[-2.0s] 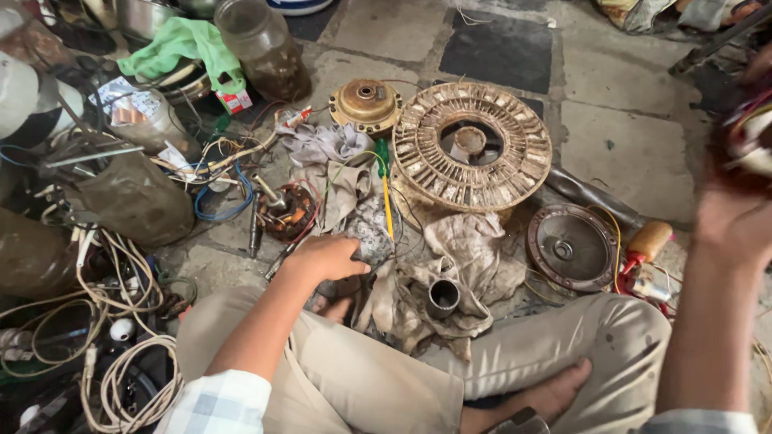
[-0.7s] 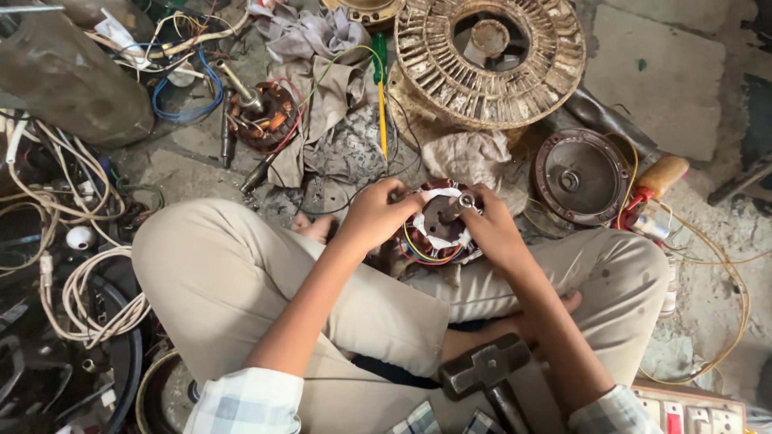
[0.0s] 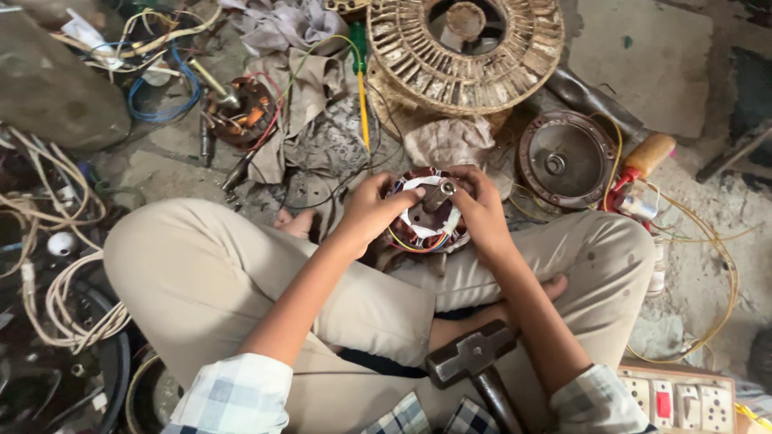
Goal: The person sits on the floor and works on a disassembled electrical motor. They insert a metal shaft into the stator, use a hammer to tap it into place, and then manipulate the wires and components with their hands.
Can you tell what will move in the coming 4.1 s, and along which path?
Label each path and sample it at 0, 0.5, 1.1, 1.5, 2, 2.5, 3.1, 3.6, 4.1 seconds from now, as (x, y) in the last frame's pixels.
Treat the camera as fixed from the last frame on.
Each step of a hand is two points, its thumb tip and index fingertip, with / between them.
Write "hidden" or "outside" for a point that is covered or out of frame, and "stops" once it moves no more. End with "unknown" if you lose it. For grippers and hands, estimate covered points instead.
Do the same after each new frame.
left hand: (417, 195)/(411, 191) (419, 188)/(414, 183) (460, 245)/(406, 168) (472, 256)/(424, 173) (473, 244)/(412, 170) (415, 226)/(413, 234) (410, 234)/(403, 239) (399, 230)/(388, 231) (362, 218)/(344, 200)

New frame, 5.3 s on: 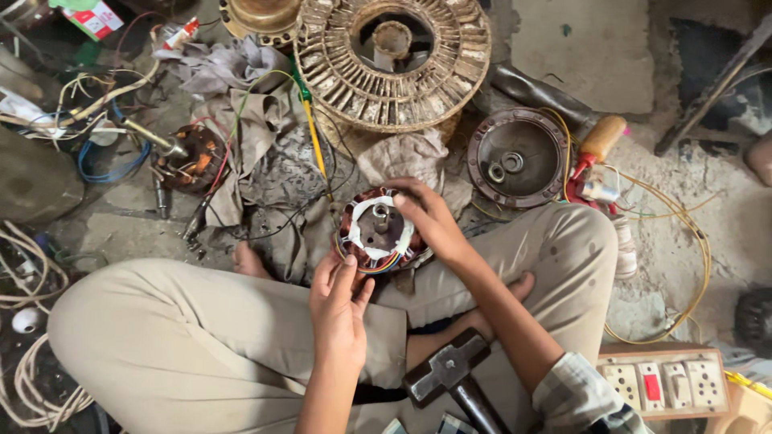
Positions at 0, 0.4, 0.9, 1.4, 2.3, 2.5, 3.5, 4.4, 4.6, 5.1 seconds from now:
copper-wound stator with white ring and shaft: (380, 230) (378, 229) (368, 238) (367, 237) (368, 240) (372, 243) (377, 235) (373, 232) (372, 235) (370, 247)
short thin yellow wire: hidden hidden hidden hidden hidden hidden hidden (489, 200) (561, 148) (467, 221)
dark round motor end cover with bearings: (519, 158) (519, 158) (519, 158) (519, 158) (519, 158) (519, 158) (521, 160) (534, 142) stops
left hand: (348, 264)/(345, 253) (344, 259)/(339, 247) (357, 263)/(333, 246) (364, 264)/(332, 238) (364, 264)/(313, 243) (370, 266)/(349, 238) (377, 260)/(344, 202) (373, 255)/(350, 211) (378, 256)/(353, 211) (381, 255)/(350, 214)
right hand: (402, 200)/(392, 188) (474, 215)/(475, 204) (465, 208)/(466, 189) (376, 263)/(378, 235) (403, 270)/(382, 222) (386, 274)/(382, 212) (504, 211)/(519, 208) (506, 187)/(503, 182) (577, 173)/(562, 155) (521, 201)/(510, 208)

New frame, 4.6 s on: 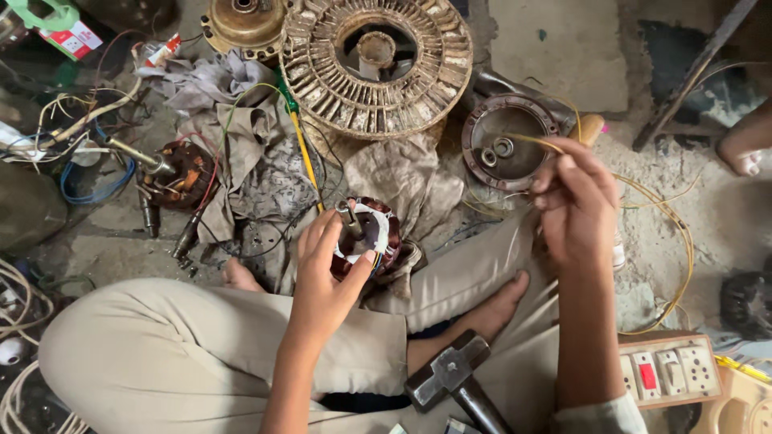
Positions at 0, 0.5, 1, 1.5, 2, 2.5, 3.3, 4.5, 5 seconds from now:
copper-wound stator with white ring and shaft: (364, 236) (366, 244) (356, 237) (361, 232) (365, 231) (378, 248) stops
short thin yellow wire: (540, 142) (456, 216) (467, 238) (448, 241) (433, 222) (416, 201) (408, 194) (405, 184) (382, 190)
left hand: (370, 256)/(344, 213) (374, 255)/(341, 217) (369, 247)/(340, 208) (370, 243)/(343, 204) (365, 235)/(344, 205) (369, 200)/(378, 200) (404, 193)/(404, 184) (392, 193)/(389, 187) (381, 194)/(375, 186)
right hand: (557, 165)/(542, 149) (506, 194)/(497, 201) (513, 250)/(504, 255) (486, 274)/(476, 250) (417, 297)/(410, 285) (397, 171)/(390, 161) (416, 179)/(417, 168) (418, 184)/(411, 174) (396, 181)/(398, 174)

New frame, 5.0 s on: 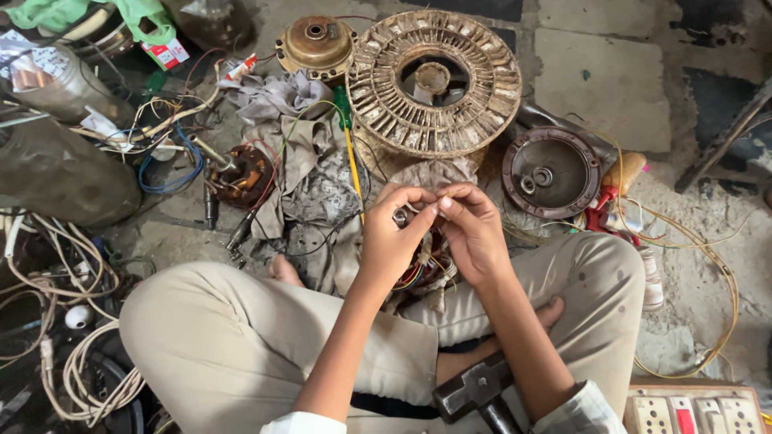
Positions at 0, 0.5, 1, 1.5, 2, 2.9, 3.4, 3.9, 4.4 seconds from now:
copper-wound stator with white ring and shaft: (422, 256) (406, 250) (411, 256) stops
short thin yellow wire: (434, 205) (420, 204) (406, 191) (398, 193) (393, 198) (435, 184) (429, 174) (434, 177) (401, 202)
left hand: (434, 208)/(429, 200) (385, 243)/(390, 213) (384, 240)/(392, 217) (384, 239)/(393, 217) (384, 239)/(394, 217) (391, 237)/(395, 219) stops
right hand: (448, 198)/(450, 192) (444, 209)/(436, 193) (424, 197)/(420, 183) (411, 195)/(406, 181) (407, 194)/(400, 182) (459, 177)/(455, 167) (463, 173)/(456, 159) (466, 188)/(449, 180) (442, 181)/(438, 171)

